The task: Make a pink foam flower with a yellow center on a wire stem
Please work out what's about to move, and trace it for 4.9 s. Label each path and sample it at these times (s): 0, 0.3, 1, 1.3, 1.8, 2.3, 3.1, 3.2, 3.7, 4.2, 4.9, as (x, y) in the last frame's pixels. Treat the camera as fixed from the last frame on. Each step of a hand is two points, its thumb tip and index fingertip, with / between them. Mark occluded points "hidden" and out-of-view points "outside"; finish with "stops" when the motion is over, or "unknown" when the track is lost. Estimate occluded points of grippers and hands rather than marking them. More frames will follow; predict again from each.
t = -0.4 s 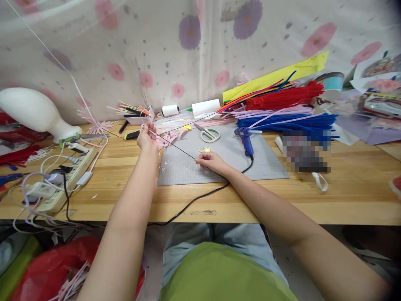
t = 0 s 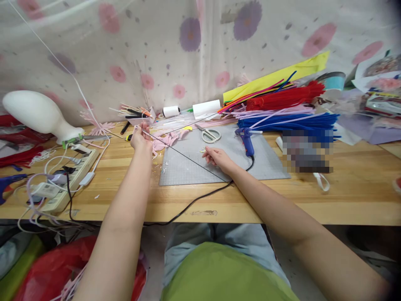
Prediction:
thin dark wire stem: (185, 156) (167, 174) (137, 163) (142, 172) (135, 192) (130, 202) (136, 196) (137, 195) (140, 192) (150, 177) (150, 179)
pink petal: (144, 127) (139, 126) (196, 146) (201, 146) (200, 148) (200, 148) (199, 146) (199, 146) (198, 144) (201, 144) (199, 141)
left hand: (140, 126)/(139, 124) (135, 123)/(134, 119) (193, 156)/(191, 155) (200, 155)/(198, 157) (201, 150)/(199, 152) (201, 149)/(201, 152) (201, 148)/(199, 152) (201, 147)/(199, 151) (201, 147)/(199, 151) (202, 150)/(201, 154) (199, 150)/(201, 152)
right hand: (204, 146)/(203, 158) (208, 141)/(206, 154) (204, 145)/(205, 143) (197, 145)/(201, 141) (197, 143)/(203, 139) (198, 143)/(204, 137) (195, 143)/(201, 137) (195, 143)/(201, 138) (198, 139)/(201, 143) (196, 145)/(200, 148) (194, 145)/(199, 145)

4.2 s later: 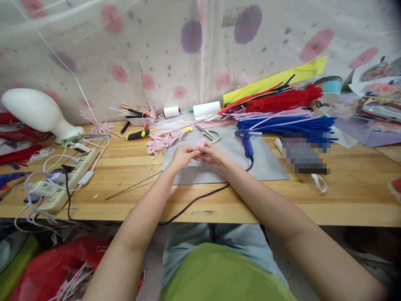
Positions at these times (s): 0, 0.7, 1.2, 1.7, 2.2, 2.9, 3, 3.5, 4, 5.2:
thin dark wire stem: (150, 177) (150, 179) (149, 181) hidden hidden (136, 197) hidden hidden hidden (169, 184)
pink petal: (201, 145) (199, 142) (198, 140) (194, 144) (197, 136) (172, 134) (163, 130) (166, 131) (186, 130) (196, 133)
pink petal: hidden hidden hidden hidden hidden hidden hidden (188, 131) (203, 128) (206, 140)
left hand: (203, 151)/(201, 155) (199, 151)/(201, 152) (197, 148)/(201, 150) (195, 148)/(197, 147) (199, 144)/(201, 144) (173, 141)/(177, 140) (167, 138)/(170, 137) (169, 137)/(171, 137) (188, 136)/(191, 136) (199, 147)/(202, 145)
right hand: (196, 146)/(200, 148) (195, 146)/(200, 145) (194, 145)/(200, 143) (200, 143)/(202, 145) (213, 148)/(214, 147) (200, 145)/(197, 144) (194, 142)/(190, 141) (187, 135)/(186, 136) (201, 130)/(204, 130) (202, 143)/(205, 141)

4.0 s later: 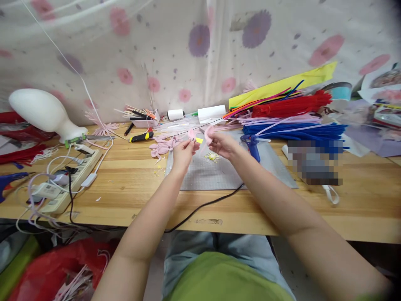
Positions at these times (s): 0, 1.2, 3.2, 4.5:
thin dark wire stem: hidden (173, 189) (163, 181) (177, 187)
pink petal: (192, 134) (202, 137) (196, 136) hidden
pink petal: (209, 132) (211, 144) (199, 134) hidden
left hand: (193, 140)/(196, 140) (205, 152)/(207, 149) (176, 150)/(180, 152) (190, 160)/(194, 158)
right hand: (207, 135)/(209, 134) (208, 147)/(211, 146) (192, 140)/(199, 134) (282, 160)/(284, 161)

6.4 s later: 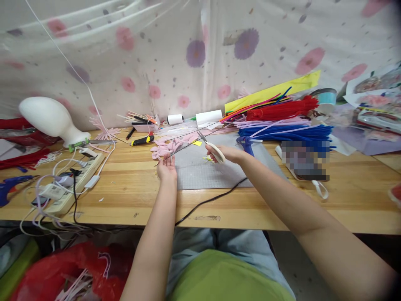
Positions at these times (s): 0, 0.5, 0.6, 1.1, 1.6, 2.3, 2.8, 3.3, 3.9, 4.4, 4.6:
thin dark wire stem: (195, 141) (188, 147) (187, 149) (182, 145) (182, 146) (182, 147) (171, 139) (173, 141) (180, 137) stops
white-handled scissors: (211, 148) (202, 156) (201, 154) (199, 149) (197, 146) (192, 147) (187, 145) (182, 143) (185, 140) stops
left hand: (163, 160)/(163, 157) (189, 150)/(185, 151) (190, 149)/(185, 151) (189, 145)/(184, 148) (189, 143)/(184, 147) (185, 145)/(181, 147) (172, 139)/(171, 139) (177, 140)/(174, 140) (181, 137)/(179, 137) stops
right hand: (203, 146)/(207, 156) (191, 160)/(199, 164) (190, 156)/(196, 163) (189, 150)/(194, 162) (190, 152)/(194, 159) (189, 160)/(191, 159) unknown

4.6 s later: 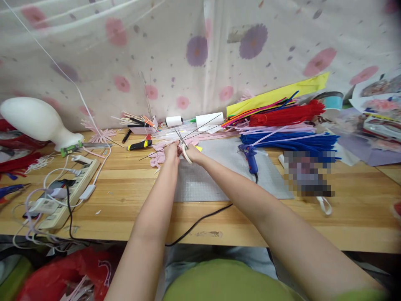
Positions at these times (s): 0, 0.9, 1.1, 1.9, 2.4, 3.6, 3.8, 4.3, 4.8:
thin dark wire stem: (179, 141) (187, 141) (182, 139) (181, 144) (184, 146) (182, 155) (172, 156) (141, 163) hidden
white-handled scissors: (184, 148) (192, 151) (200, 151) (222, 146) stops
left hand: (180, 140)/(177, 142) (183, 145)/(182, 144) (179, 143)/(177, 144) (177, 147)/(176, 147) (189, 151)/(188, 150) (190, 157)/(190, 160) (182, 157)/(183, 161) (173, 152)/(170, 157) (201, 183)/(199, 184)
right hand: (181, 152)/(185, 150) (191, 155)/(193, 149) (197, 155)/(199, 149) (194, 142)/(192, 137) (195, 145)/(196, 146) (192, 153)/(194, 155) (193, 151)/(195, 154) (196, 141)/(193, 142) (180, 154)/(180, 157)

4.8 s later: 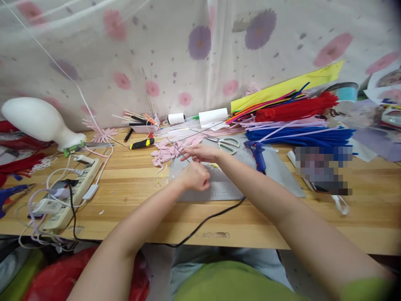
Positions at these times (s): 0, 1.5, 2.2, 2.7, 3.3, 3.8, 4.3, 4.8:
thin dark wire stem: hidden (182, 187) (158, 178) (154, 177) (190, 184) stops
pink petal: hidden hidden (165, 155) (159, 154) (194, 156) (189, 158) (185, 159) (188, 163)
left hand: (205, 182)/(203, 183) (184, 158)/(184, 157) (144, 159)/(142, 157) (137, 160)/(134, 160) (195, 154)/(189, 159) (194, 158)/(184, 160) (189, 160)/(183, 160) (191, 160)/(189, 159)
right hand: (183, 152)/(183, 155) (191, 148)/(191, 146) (170, 159)/(168, 157) (158, 155)/(158, 154) (196, 158)/(195, 155) (193, 167)/(192, 153) (202, 166)/(196, 161) (235, 173)/(238, 173)

